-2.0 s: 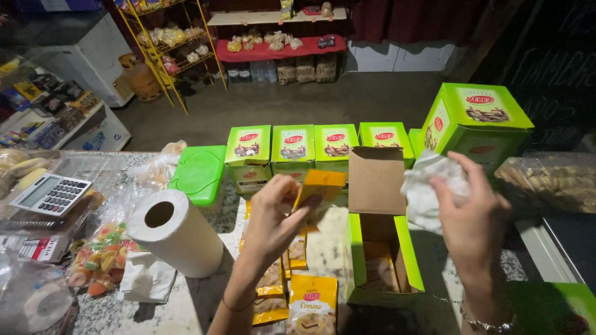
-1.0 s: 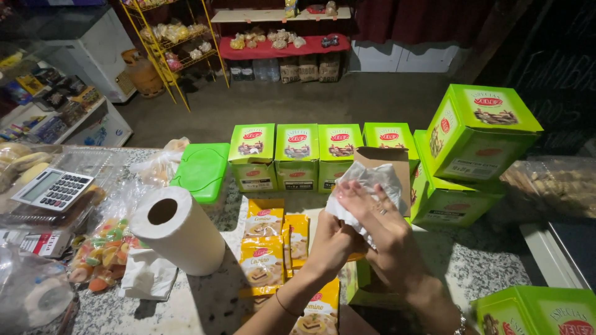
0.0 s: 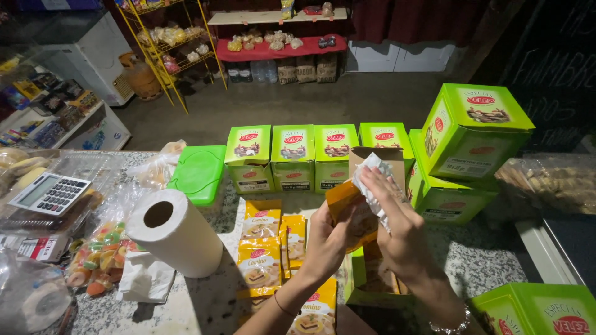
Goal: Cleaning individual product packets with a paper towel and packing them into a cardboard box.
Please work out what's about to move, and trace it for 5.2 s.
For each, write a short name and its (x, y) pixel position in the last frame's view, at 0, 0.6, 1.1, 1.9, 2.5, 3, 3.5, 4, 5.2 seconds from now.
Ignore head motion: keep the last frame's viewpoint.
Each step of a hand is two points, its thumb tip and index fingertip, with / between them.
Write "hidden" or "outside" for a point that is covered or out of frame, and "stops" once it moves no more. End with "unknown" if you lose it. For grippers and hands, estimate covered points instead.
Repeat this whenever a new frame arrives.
white paper towel sheet: (374, 183) (365, 190) (348, 201) (349, 201) (369, 191) (376, 192) (353, 193) (352, 194) (353, 201)
yellow Comino spice packet: (353, 214) (344, 208) (334, 184) (332, 183) (330, 198) (333, 196) (322, 187) (315, 185) (306, 179)
left hand: (356, 208)/(363, 190) (317, 189)/(344, 179) (303, 182)/(328, 162) (304, 184)/(325, 163) (292, 181)/(315, 160) (318, 184)/(329, 192) (316, 186)/(342, 207) (298, 181)/(316, 205) (280, 177)/(321, 169)
right hand: (385, 202)/(368, 177) (378, 215)/(358, 184) (349, 247)/(320, 206) (343, 265)/(317, 211) (393, 219)/(358, 179) (370, 208)/(370, 189) (367, 232)/(337, 195) (376, 231)/(331, 194) (342, 235)/(329, 228)

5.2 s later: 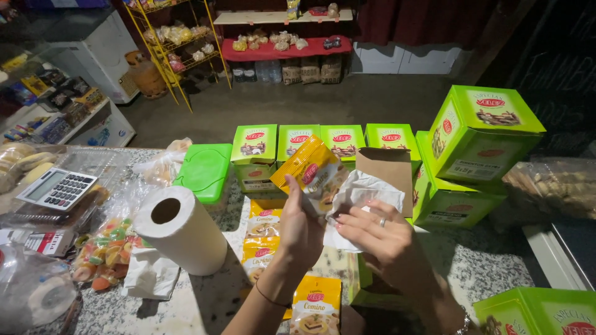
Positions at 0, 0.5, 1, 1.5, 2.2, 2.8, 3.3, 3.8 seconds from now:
white paper towel sheet: (361, 203) (385, 194) (415, 177) (357, 188) (385, 198) (349, 211) (399, 192) (354, 198)
yellow Comino spice packet: (314, 180) (327, 187) (332, 190) (325, 180) (342, 197) (330, 185) (356, 200) (373, 181)
left hand: (288, 177)/(329, 170) (304, 179)/(340, 180) (308, 181)/(337, 189) (310, 184)/(355, 179) (320, 184)/(348, 190) (325, 200)/(352, 191) (324, 190)/(345, 174) (323, 193)/(362, 182)
right hand: (349, 237)/(337, 229) (382, 236)/(354, 216) (417, 214)/(389, 188) (366, 230)/(339, 193) (363, 216)/(365, 201) (344, 233)/(339, 214) (408, 203)/(406, 188) (353, 225)/(341, 199)

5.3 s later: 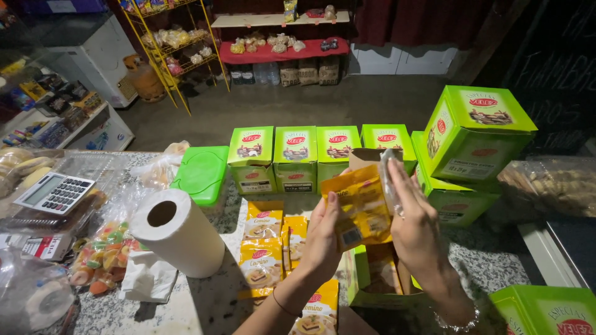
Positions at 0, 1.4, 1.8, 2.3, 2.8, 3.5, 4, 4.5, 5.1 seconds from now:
white paper towel sheet: (389, 181) (355, 196) (344, 204) (358, 196) (338, 211) (357, 201) (368, 196) (355, 209) (426, 191)
yellow Comino spice packet: (358, 206) (328, 189) (325, 180) (323, 188) (322, 181) (315, 187) (317, 186) (335, 196) (375, 196)
left hand: (335, 193)/(355, 182) (304, 183)/(320, 159) (301, 185)/(319, 171) (299, 183)/(313, 157) (291, 180)/(306, 159) (282, 181)/(299, 159) (280, 183)/(307, 165) (311, 204)/(332, 167) (359, 204)/(354, 183)
right hand: (403, 200)/(396, 162) (373, 236)/(348, 186) (369, 244)/(329, 195) (380, 232)/(347, 188) (359, 259)/(319, 210) (383, 237)/(341, 193) (398, 228)/(359, 183) (339, 231)/(348, 195) (390, 198)/(404, 198)

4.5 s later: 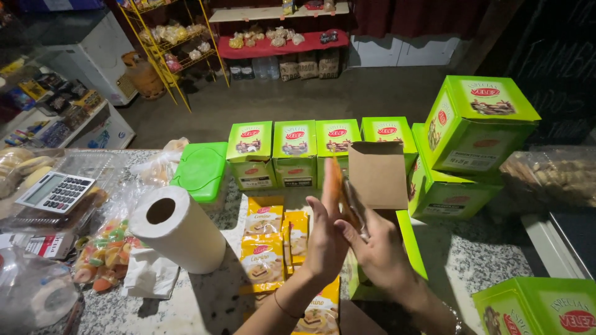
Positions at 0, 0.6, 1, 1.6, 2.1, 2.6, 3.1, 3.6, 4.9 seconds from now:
white paper towel sheet: (354, 203) (426, 183) (417, 216) (410, 276) (409, 230) (395, 214) (389, 195) (409, 191) (348, 193)
yellow Comino spice packet: (333, 191) (374, 190) (396, 237) (389, 253) (384, 266) stops
yellow Comino spice packet: (263, 262) (263, 262) (263, 262) (263, 262) (263, 262) (269, 256) (305, 191) (346, 204) (327, 250)
left hand: (308, 199)/(330, 162) (359, 198)/(353, 177) (318, 194)/(322, 188) (299, 203)/(308, 207) (303, 241)/(294, 224) (274, 267)/(237, 231) (297, 198)/(291, 196) (362, 209)/(352, 186) (355, 222)/(361, 194)
right hand: (338, 226)/(347, 189) (390, 192)/(404, 191) (397, 219)/(400, 208) (400, 236)/(391, 235) (419, 221)/(404, 209) (412, 213)/(393, 201) (406, 201)/(392, 173) (425, 185)/(452, 163) (382, 234)/(346, 200)

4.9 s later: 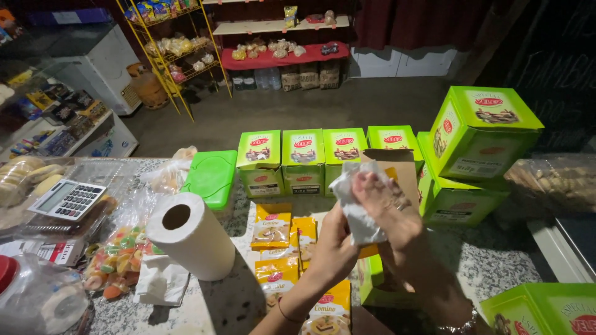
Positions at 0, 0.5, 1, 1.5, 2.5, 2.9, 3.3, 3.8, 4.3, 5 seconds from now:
white paper towel sheet: (359, 200) (362, 197) (397, 186) (358, 202) (366, 195) (376, 192) (346, 210) (365, 198) (337, 223) (353, 217)
yellow Comino spice packet: (371, 244) (371, 242) (368, 206) (356, 195) (339, 194) (337, 194) (334, 182) (332, 188) (329, 181) (322, 182)
left hand: (370, 227)/(375, 199) (370, 223)/(374, 208) (348, 195)/(358, 194) (345, 195)/(355, 183) (313, 185)/(328, 191) (308, 185)/(316, 181) (321, 186)/(353, 190) (316, 183)/(327, 215) (307, 181)/(346, 190) (296, 179)/(329, 177)
right hand: (393, 240)/(357, 207) (369, 216)/(366, 193) (416, 197)/(404, 167) (368, 222)/(352, 192) (402, 225)/(363, 186) (416, 220)/(383, 178) (374, 240)/(340, 209) (392, 232)/(362, 188) (366, 251)/(326, 218) (367, 224)/(340, 210)

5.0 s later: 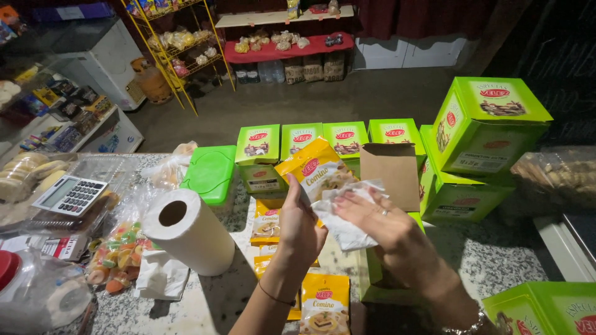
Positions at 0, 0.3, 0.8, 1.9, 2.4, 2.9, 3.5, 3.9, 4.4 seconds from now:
white paper towel sheet: (350, 214) (368, 202) (352, 199) (401, 183) (351, 203) (355, 204) (385, 181) (353, 203) (357, 198)
yellow Comino spice packet: (318, 179) (315, 181) (330, 172) (356, 203) (366, 175) (367, 175) (357, 204) (343, 179) (332, 193)
left hand: (292, 175)/(327, 172) (288, 174)/(323, 171) (321, 183)/(345, 165) (328, 182)/(345, 194) (315, 191)/(358, 180) (328, 193)/(362, 186) (321, 177)/(358, 179) (327, 183)/(354, 179) (312, 180)/(345, 177)
right hand: (364, 222)/(336, 207) (391, 208)/(368, 187) (349, 218)/(346, 199) (404, 194)/(401, 179) (362, 218)/(347, 191) (377, 218)/(351, 189) (406, 204)/(390, 172) (379, 234)/(342, 200) (387, 230)/(348, 187)

